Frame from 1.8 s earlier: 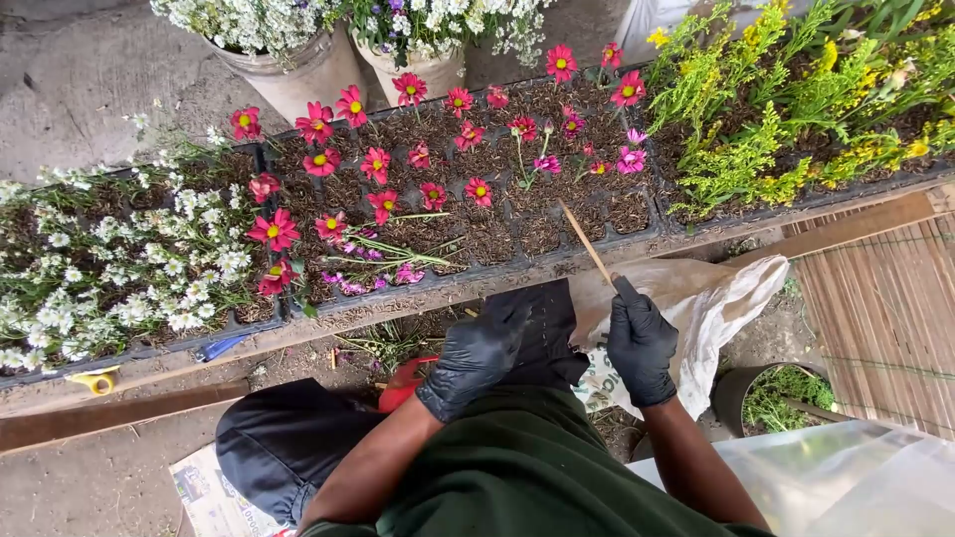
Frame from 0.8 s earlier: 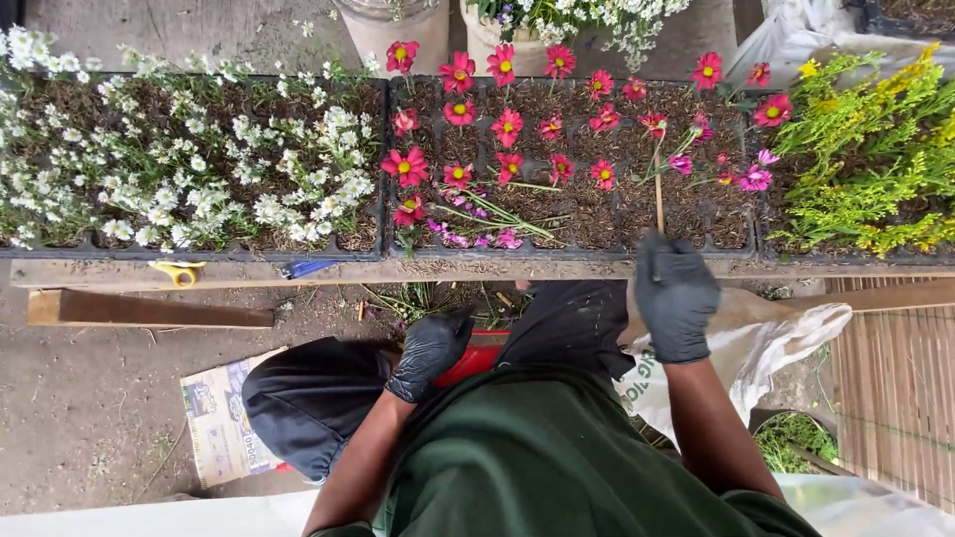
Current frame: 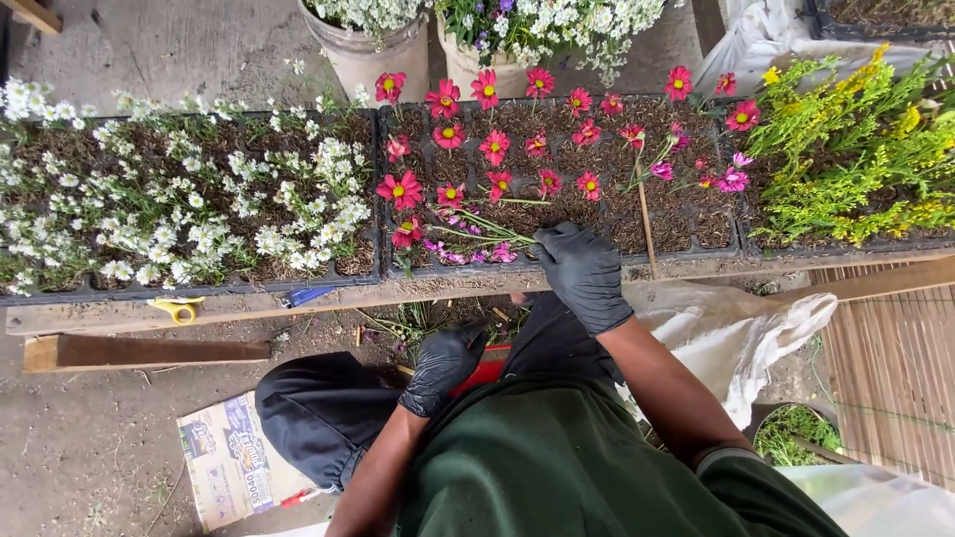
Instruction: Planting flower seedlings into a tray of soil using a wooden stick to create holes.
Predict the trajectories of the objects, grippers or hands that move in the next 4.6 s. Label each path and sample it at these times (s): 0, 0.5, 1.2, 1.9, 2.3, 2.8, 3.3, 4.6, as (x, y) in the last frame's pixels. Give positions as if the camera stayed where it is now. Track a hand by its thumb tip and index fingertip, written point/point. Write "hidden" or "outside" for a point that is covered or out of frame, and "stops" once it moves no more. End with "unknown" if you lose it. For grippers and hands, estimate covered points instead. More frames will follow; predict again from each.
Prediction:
forked sprig with two dark red buds: (495, 228) (525, 209) (433, 301) (418, 288) (418, 287) (366, 314) (273, 366) (174, 378)
left hand: (486, 334)/(490, 319) (499, 324)/(507, 310) (477, 324)/(468, 316) (459, 327)/(452, 319) (461, 326)/(454, 319) (419, 329)/(412, 328) (343, 374)/(340, 378) (210, 367)/(200, 373)
right hand: (538, 248)/(536, 235) (557, 253)/(558, 239) (521, 298)/(518, 287) (542, 242)/(541, 236) (555, 245)/(553, 238) (541, 232)/(544, 232) (548, 225)/(550, 215) (440, 343)/(454, 345)

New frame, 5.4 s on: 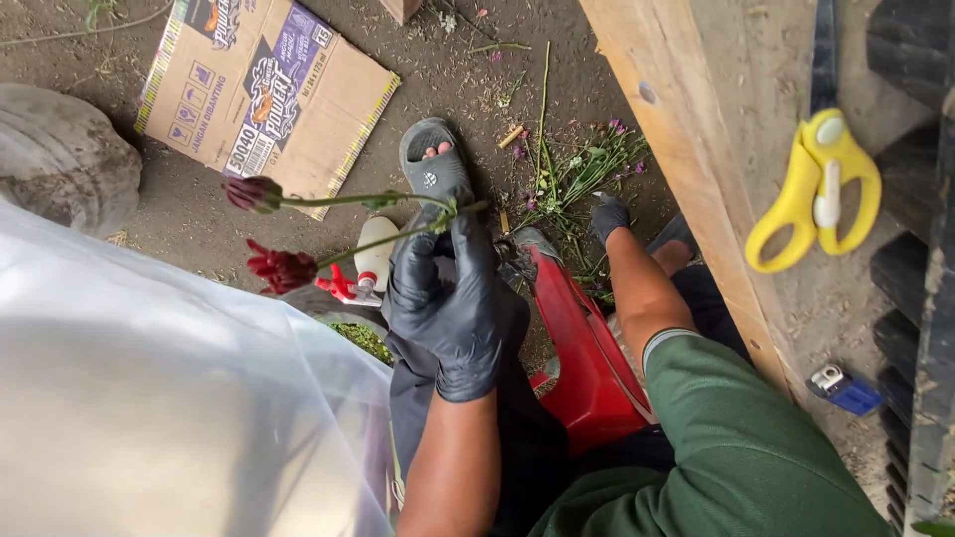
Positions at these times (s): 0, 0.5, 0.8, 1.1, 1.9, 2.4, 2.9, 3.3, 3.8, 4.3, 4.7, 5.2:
forked sprig with two dark red buds: (351, 227) (357, 251) (390, 244) (394, 231) (441, 195) (434, 203) (454, 186) (454, 183) (461, 181) (466, 112) (489, 115) (534, 364)
leafy sprig with pink-purple flowers: (594, 161) (594, 161) (594, 161) (594, 161) (594, 161) (594, 161) (594, 161) (594, 161) (559, 163) (598, 229) hidden hidden
left hand: (467, 217)/(445, 217) (471, 207)/(456, 210) (486, 215)/(467, 216) (489, 199)/(471, 198) (511, 191)/(500, 204) (508, 206)/(495, 209) (517, 187)/(505, 183) (513, 183)/(499, 182) (520, 179)/(506, 184) (520, 184)/(507, 184) (527, 206)/(525, 202) (586, 422)/(583, 429)
right hand: (590, 187)/(589, 201) (600, 203)/(604, 212) (606, 193)/(597, 209) (590, 210)/(607, 199) (611, 215)/(617, 210) (581, 202)/(582, 207) (585, 200)/(589, 197) (572, 191)/(575, 188) (574, 193)/(576, 190) (580, 236)/(574, 231) (635, 329)/(623, 319) outside

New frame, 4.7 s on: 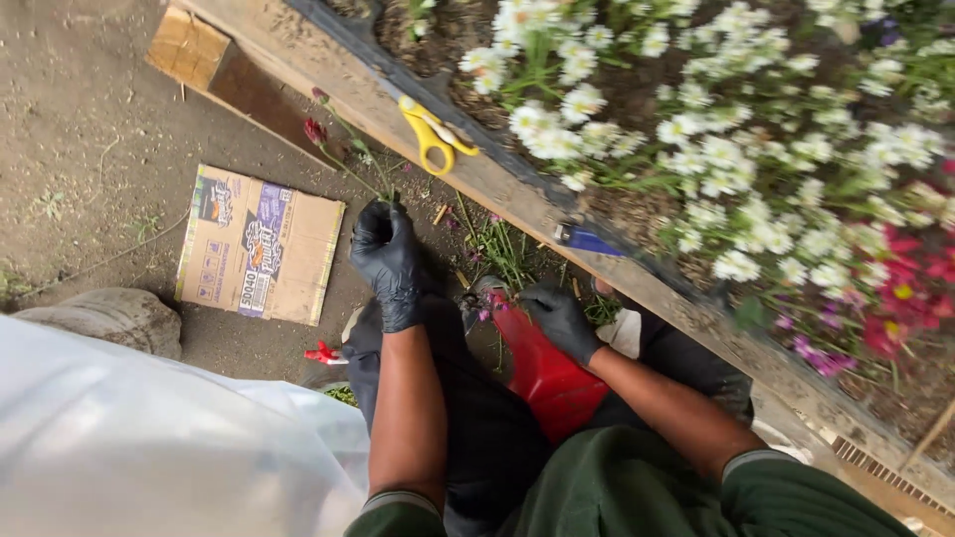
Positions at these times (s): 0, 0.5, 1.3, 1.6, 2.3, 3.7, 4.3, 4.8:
forked sprig with two dark red buds: (349, 154) (395, 293) (655, 368) (683, 371) (721, 329) (830, 362) (828, 362) (816, 295)
leafy sprig with pink-purple flowers: (501, 291) (667, 489) (782, 511) (904, 505) outside outside outside outside
thin stem with small purple bud: hidden (594, 337) (657, 318) (711, 313) (843, 300) (870, 339) stops
left hand: (393, 207)/(390, 204) (446, 334)/(444, 338) (652, 430)/(642, 412) (673, 415)/(665, 402) (701, 373)/(698, 362) (782, 393)/(794, 385) (781, 388)/(794, 380) (765, 320)/(772, 314)
right hand: (528, 299)/(518, 294) (614, 428)/(610, 422) (658, 418)/(671, 407) (729, 421)/(745, 412) (808, 341)/(827, 325) outside (954, 434)/(954, 433) (925, 413)/(926, 413)

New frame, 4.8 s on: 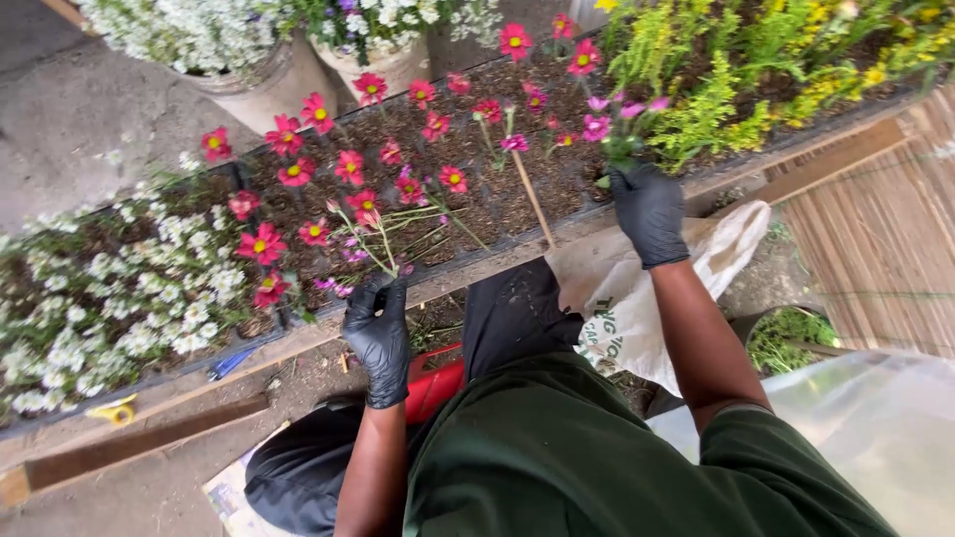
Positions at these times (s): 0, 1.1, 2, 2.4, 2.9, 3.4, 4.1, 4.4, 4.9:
forked sprig with two dark red buds: (379, 246) (355, 220) stops
leafy sprig with pink-purple flowers: (630, 131) (636, 133) (637, 142) (622, 155) (623, 152) (634, 146) (623, 157) stops
left hand: (403, 276)/(389, 274) (381, 274)/(370, 269) (525, 248)/(525, 237) (578, 213)/(574, 200) (556, 224)/(557, 204) (585, 205)/(582, 196) (550, 276)/(548, 259) (507, 292)/(508, 277) (494, 298)/(491, 284)
right hand: (610, 168)/(613, 166) (610, 167)/(617, 166) (607, 164)/(609, 154) (612, 180)/(611, 169) (604, 176)/(605, 167) (605, 173)/(612, 160) (630, 191)/(633, 181) (532, 234)/(543, 212) (525, 221)/(545, 193)

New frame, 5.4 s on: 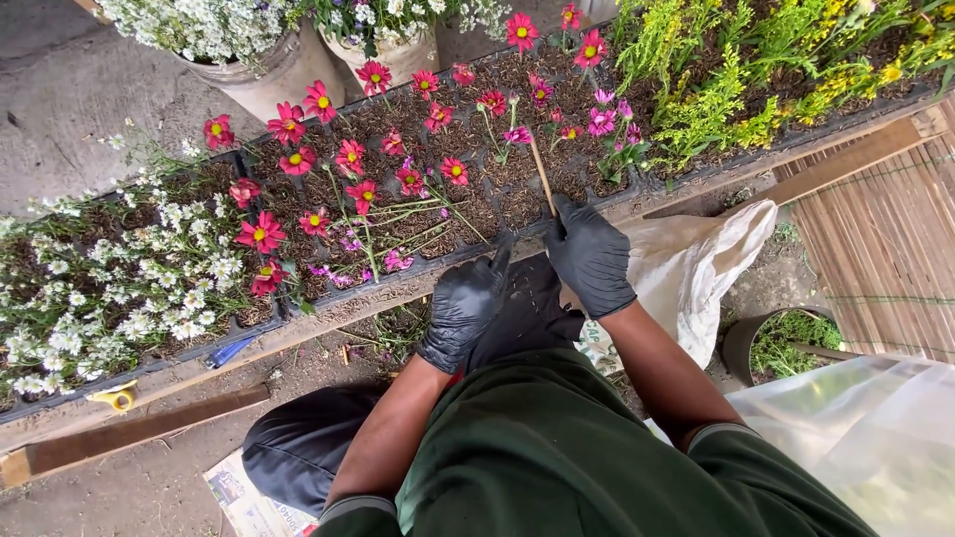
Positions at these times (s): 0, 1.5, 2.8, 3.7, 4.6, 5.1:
wooden stick: (543, 179) (510, 250) (543, 210) (538, 206) (582, 198) (518, 228)
thin stem with small purple bud: (454, 210) (422, 198) (416, 180) (424, 175) (420, 186) (422, 178)
left hand: (478, 284)/(479, 270) (418, 255)/(412, 238) (429, 226)/(417, 235) (438, 231)/(423, 225) (469, 254)/(468, 238) (431, 249)/(431, 237)
right hand: (548, 219)/(553, 191) (537, 290)/(533, 265) (558, 275)/(552, 240) (554, 266)/(544, 232) (591, 261)/(584, 227) (533, 288)/(523, 258)

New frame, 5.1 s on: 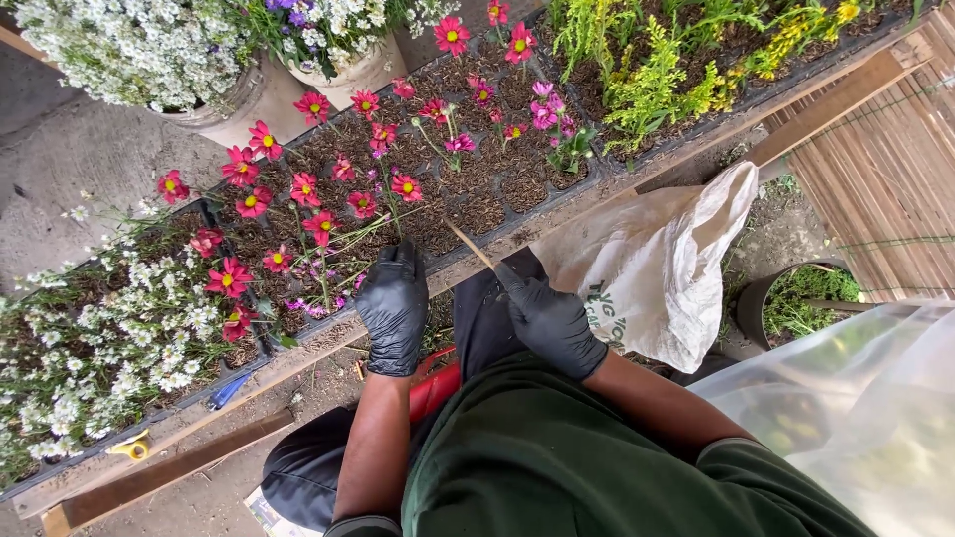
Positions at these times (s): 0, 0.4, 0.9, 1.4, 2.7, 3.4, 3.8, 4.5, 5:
wooden stick: (472, 246) (468, 261) (433, 288) (434, 260) (507, 211) (523, 204) (538, 200) (557, 203) (546, 200)
left hand: (413, 265)/(411, 254) (410, 259)/(393, 253) (367, 245)/(362, 252) (365, 249)/(362, 246) (445, 238)/(445, 227) (488, 216)/(489, 203) (506, 213)/(506, 199) (529, 201)/(531, 185) (532, 206)/(536, 188)
right hand: (512, 294)/(496, 266) (502, 298)/(489, 271) (471, 324)/(450, 301) (484, 312)/(459, 279) (533, 270)/(524, 231) (552, 261)/(541, 230) (569, 257)/(559, 223) (594, 263)/(582, 227) (578, 261)/(570, 224)

